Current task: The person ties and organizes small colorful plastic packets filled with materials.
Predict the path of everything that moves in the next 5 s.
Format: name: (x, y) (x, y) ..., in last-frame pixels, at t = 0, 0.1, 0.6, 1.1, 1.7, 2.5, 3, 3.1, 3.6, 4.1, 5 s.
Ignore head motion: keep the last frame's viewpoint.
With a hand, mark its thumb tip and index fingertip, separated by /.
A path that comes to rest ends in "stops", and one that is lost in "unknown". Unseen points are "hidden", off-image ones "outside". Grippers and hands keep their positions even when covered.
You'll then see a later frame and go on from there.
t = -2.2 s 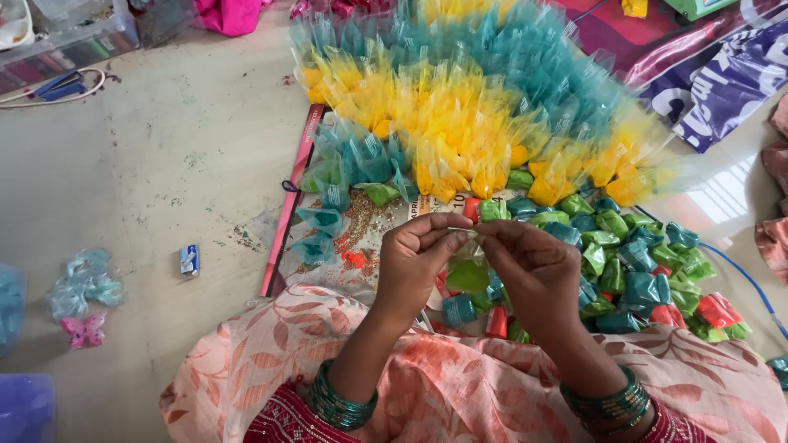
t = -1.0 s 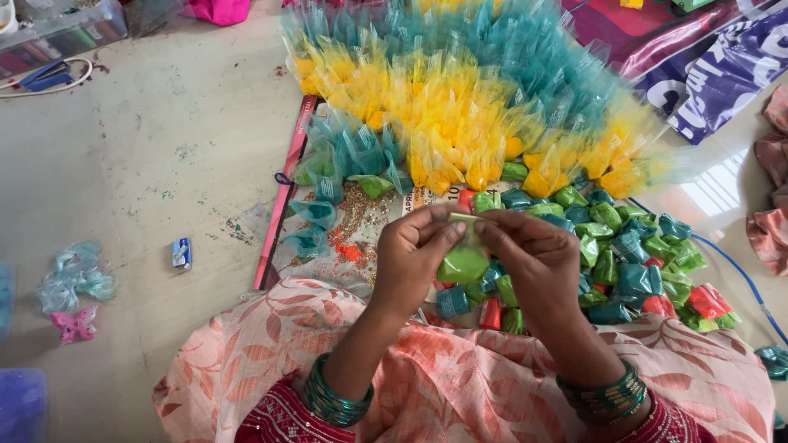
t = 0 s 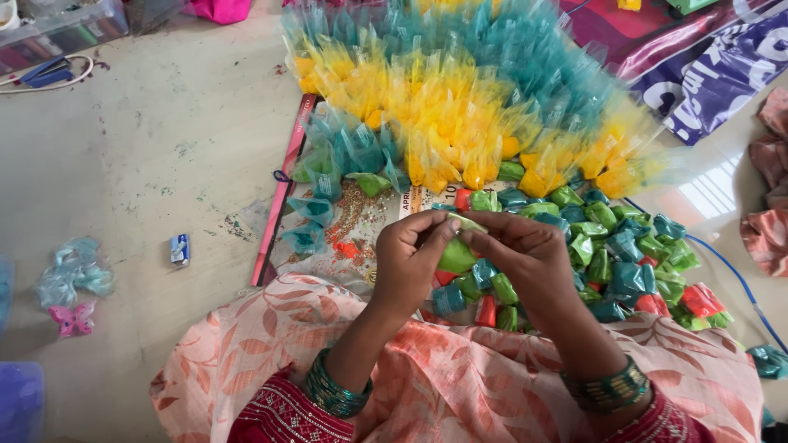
green powder packet: (457, 251) (463, 251) (448, 255) (444, 255) (452, 252) (393, 212) (344, 204) (348, 203) (382, 215) (424, 236) (430, 236)
small metal stapler: (411, 311) (411, 311) (411, 311) (411, 311) (411, 311) (411, 311) (397, 294) (390, 293) (454, 251) (464, 267) (469, 265)
left hand: (455, 226)/(457, 222) (458, 227)/(458, 222) (444, 231)/(452, 230) (423, 227)/(438, 232) (444, 235)/(445, 227) (413, 207)/(408, 195) (341, 184)/(346, 179) (346, 184)/(353, 182) (394, 203)/(399, 198) (445, 239)/(446, 234) (448, 245)/(451, 234)
right hand: (473, 237)/(466, 217) (477, 233)/(470, 217) (473, 245)/(464, 228) (464, 254)/(451, 240) (483, 238)/(470, 225) (421, 220)/(420, 211) (396, 308)/(418, 279) (388, 311)/(408, 278) (462, 250)/(447, 233) (457, 285)/(455, 253) (456, 277)/(461, 251)

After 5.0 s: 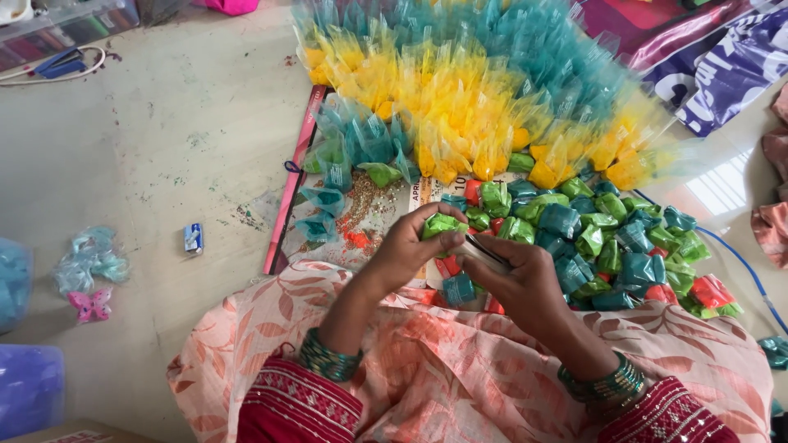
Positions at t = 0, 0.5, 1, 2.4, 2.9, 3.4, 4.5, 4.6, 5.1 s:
green powder packet: (442, 226) (401, 205) (412, 218) hidden hidden hidden hidden hidden hidden
teal powder packet: (318, 228) (318, 228) (318, 228) (406, 209) (496, 200) (492, 203) (509, 192) (509, 193) (512, 210)
small metal stapler: (481, 253) (446, 245) (408, 281) (408, 281) hidden hidden hidden hidden hidden
left hand: (460, 235)/(463, 225) (382, 184)/(393, 180) (396, 200)/(405, 190) (376, 188)/(391, 179) (455, 224)/(460, 201) (453, 221)/(451, 205) (471, 225)/(466, 225) (479, 224)/(468, 228) (486, 234)/(481, 232)
right hand: (468, 266)/(472, 241) (433, 252)/(447, 233) (441, 222)/(436, 215) (454, 201)/(446, 192) (534, 196)/(547, 176) (512, 205)/(524, 194) (513, 204)/(522, 197) (510, 208)/(518, 200) (513, 207)/(521, 204)

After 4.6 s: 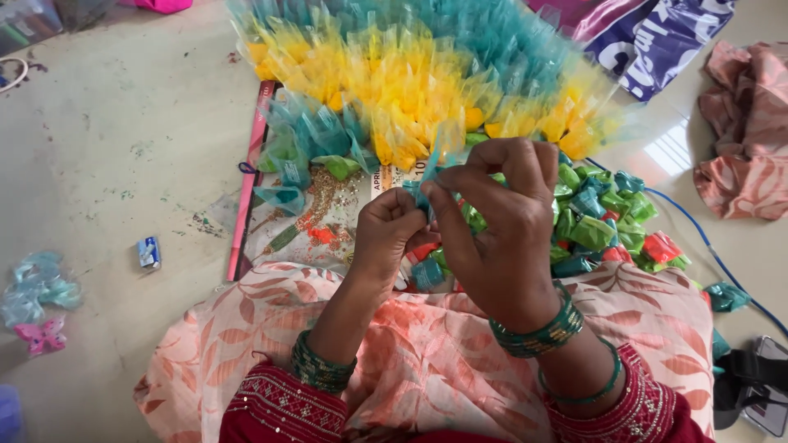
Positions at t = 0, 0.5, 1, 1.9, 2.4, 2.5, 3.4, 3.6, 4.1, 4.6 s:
teal powder packet: (433, 178) (441, 196) (455, 200) (438, 206) (426, 203) (422, 201) (417, 198) (424, 205) (447, 194) (470, 182)
left hand: (424, 212)/(414, 216) (432, 221)/(427, 219) (432, 213)/(437, 210) (420, 209)/(432, 207) (423, 214)/(432, 208) (421, 210)/(431, 206) (429, 176)/(402, 165) (428, 174)/(411, 179) (456, 180)/(440, 182) (452, 242)/(421, 193)
right hand: (436, 193)/(440, 185) (439, 193)/(446, 189) (467, 235)/(502, 172) (440, 257)/(437, 238) (434, 250)/(447, 227) (434, 246)/(450, 220) (445, 235)/(456, 208) (444, 238)/(451, 211) (430, 244)/(437, 215) (490, 204)/(499, 190)

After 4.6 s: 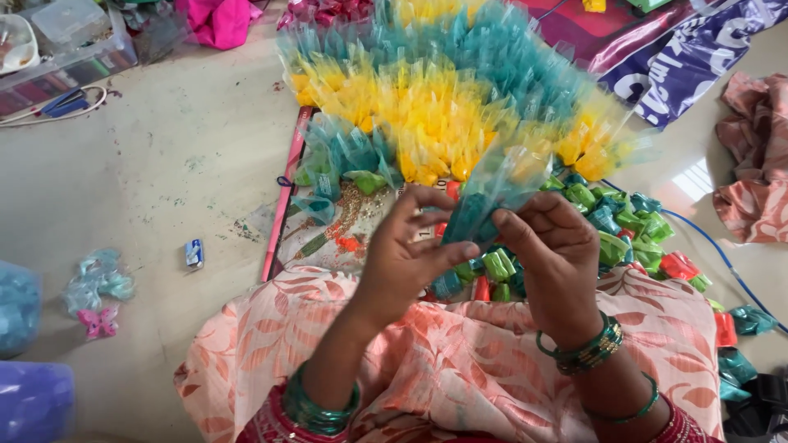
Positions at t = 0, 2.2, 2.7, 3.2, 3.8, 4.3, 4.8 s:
teal powder packet: (489, 197) (462, 223) (459, 238) (455, 244) (455, 229) (459, 234) (462, 242)
left hand: (472, 250)/(444, 206) (446, 221)/(435, 220) (443, 234)/(442, 225) (438, 236)/(434, 230) (437, 224)/(431, 221) (446, 226)/(440, 225) (459, 231)/(464, 219)
right hand: (507, 219)/(515, 206) (769, 375)/(784, 352) (510, 244)/(503, 192) (495, 214)/(503, 191) (469, 253)/(478, 236) (478, 221)/(482, 207) (487, 218)/(491, 207)

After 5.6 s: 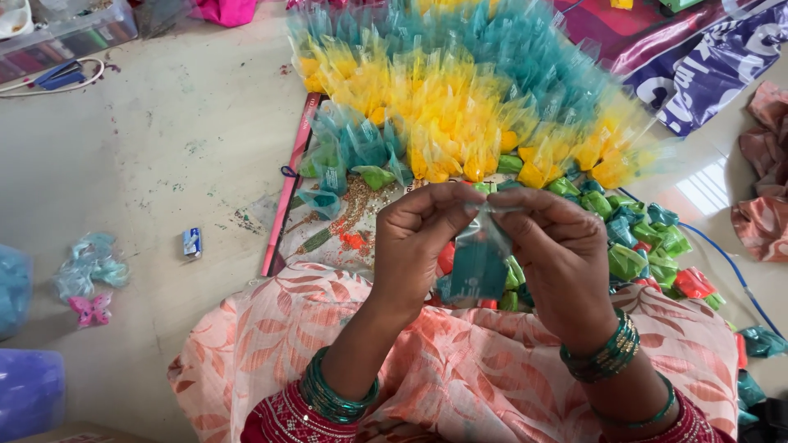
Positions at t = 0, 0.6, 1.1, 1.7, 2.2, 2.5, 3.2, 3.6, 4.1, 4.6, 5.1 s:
teal powder packet: (479, 258) (485, 244) (470, 245) (462, 266) (471, 263) (467, 259) (469, 273) (464, 265) (421, 216) (413, 232) (417, 230)
left hand: (469, 208)/(471, 191) (477, 218)/(473, 206) (463, 216)/(468, 204) (459, 233)/(464, 209) (452, 222)/(461, 215) (461, 227)/(456, 202) (462, 227)/(474, 209) (460, 225)/(471, 210) (391, 194)/(387, 168) (361, 208)/(360, 193) (360, 212)/(365, 202)
right hand: (513, 215)/(502, 200) (524, 221)/(522, 195) (693, 261)/(701, 244) (490, 237)/(481, 223) (499, 241)/(484, 229) (500, 242)/(484, 230) (508, 234)/(495, 223) (496, 248)/(481, 229) (437, 208)/(437, 203) (420, 229)/(422, 227) (424, 227)/(424, 226)

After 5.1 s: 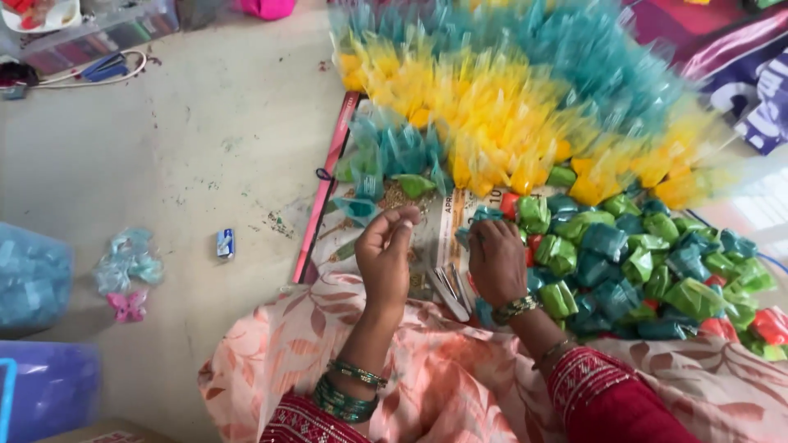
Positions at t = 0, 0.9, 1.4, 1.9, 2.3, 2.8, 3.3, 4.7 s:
teal powder packet: (467, 236) (468, 227) (467, 231) (468, 227) (467, 231) (460, 245) (467, 230) (550, 310)
left hand: (408, 216)/(413, 206) (413, 217)/(421, 208) (411, 210)/(419, 203) (414, 214)/(421, 205) (414, 212)/(422, 203) (417, 212)/(427, 203) (420, 213)/(427, 207) (545, 270)/(555, 270)
right hand: (474, 234)/(474, 232) (479, 228)/(481, 226) (476, 229)/(477, 229) (476, 225)/(476, 224) (475, 226)/(475, 225) (478, 230)/(481, 231) (477, 226)/(475, 224) (603, 319)/(574, 283)

